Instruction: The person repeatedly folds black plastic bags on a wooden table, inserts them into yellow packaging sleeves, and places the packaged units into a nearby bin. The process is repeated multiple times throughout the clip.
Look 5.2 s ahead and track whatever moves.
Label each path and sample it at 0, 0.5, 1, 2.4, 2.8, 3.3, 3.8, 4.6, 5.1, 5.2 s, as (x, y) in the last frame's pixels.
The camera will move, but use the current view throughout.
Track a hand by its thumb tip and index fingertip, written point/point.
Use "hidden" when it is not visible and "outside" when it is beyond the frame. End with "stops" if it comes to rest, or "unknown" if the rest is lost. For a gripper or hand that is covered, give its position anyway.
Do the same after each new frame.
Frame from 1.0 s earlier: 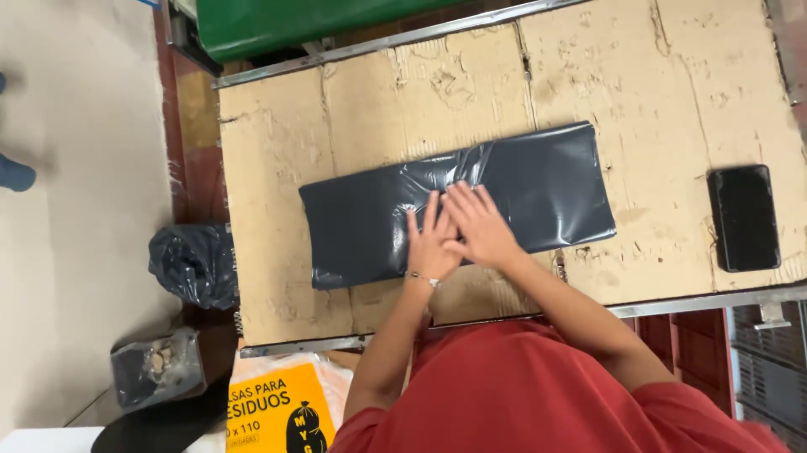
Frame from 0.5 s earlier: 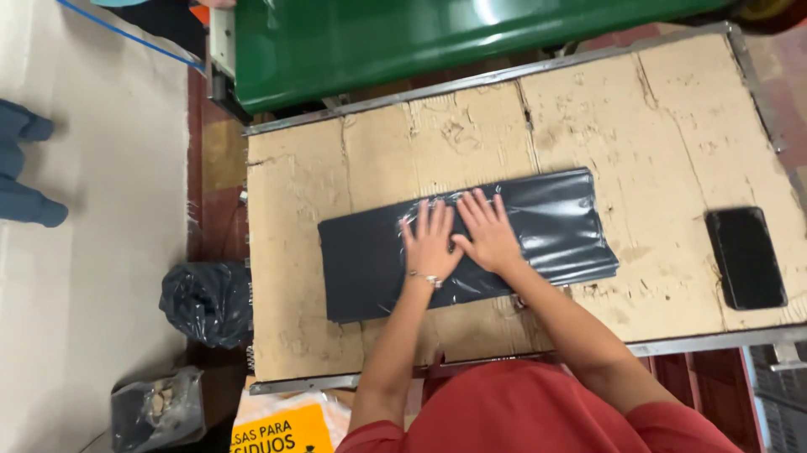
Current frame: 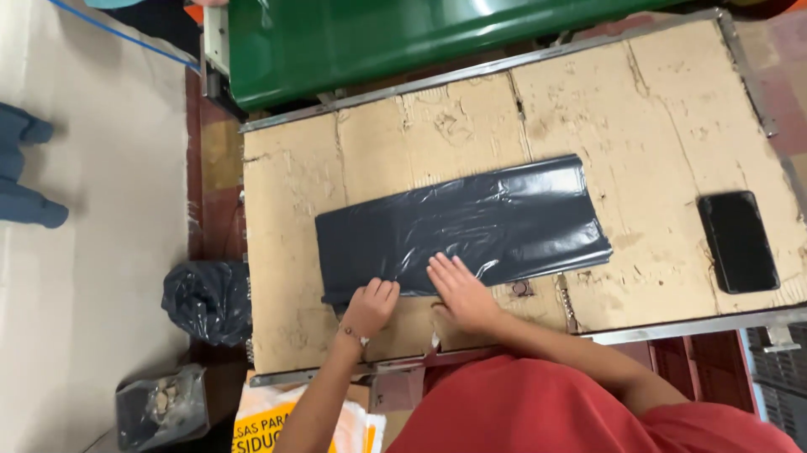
folded black plastic bags: (462, 232) (488, 265) (517, 236) (474, 238) (473, 242) (499, 271) (515, 286) (438, 279) stops
yellow printed packaging sleeve: (269, 428) (269, 428) (269, 428) outside outside (292, 277) (351, 202) (331, 204) (338, 201) (341, 197)
left hand: (399, 295)/(396, 288) (435, 241)/(450, 265) (448, 240)/(432, 238) (325, 450)/(332, 447) outside (375, 239)/(375, 235) (419, 235)/(405, 225) (364, 282)/(349, 261) (366, 290)/(360, 262) (365, 288)/(361, 260)
right hand: (436, 304)/(431, 263) (499, 313)/(504, 321) (557, 314)/(557, 312) (500, 224)/(501, 218) (501, 227)/(499, 222) (548, 258)/(544, 246) (567, 279)/(563, 270) (465, 215)/(469, 210) (444, 195)/(449, 193) (445, 194)/(450, 196)

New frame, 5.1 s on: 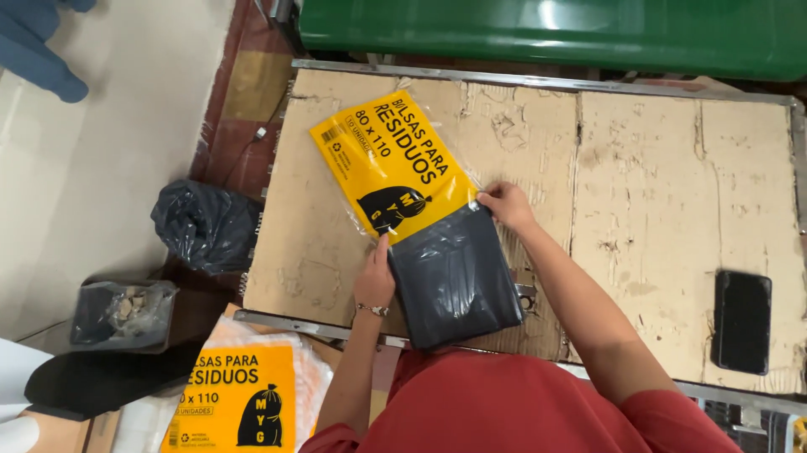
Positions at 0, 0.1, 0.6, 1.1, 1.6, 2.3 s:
folded black plastic bags: (454, 274) (454, 274) (469, 329) hidden hidden outside
yellow printed packaging sleeve: (392, 166) (396, 163) (454, 239) (496, 183) (527, 230) outside
left hand: (381, 261)/(385, 232) (381, 259)/(386, 231) (411, 338)/(419, 311) (440, 277)/(454, 262) (479, 301)/(481, 310) (546, 276)/(549, 269)
right hand: (482, 195)/(486, 195) (482, 195)/(486, 198) (527, 307)/(531, 316) (557, 263)/(548, 278) (540, 268)/(517, 276) outside

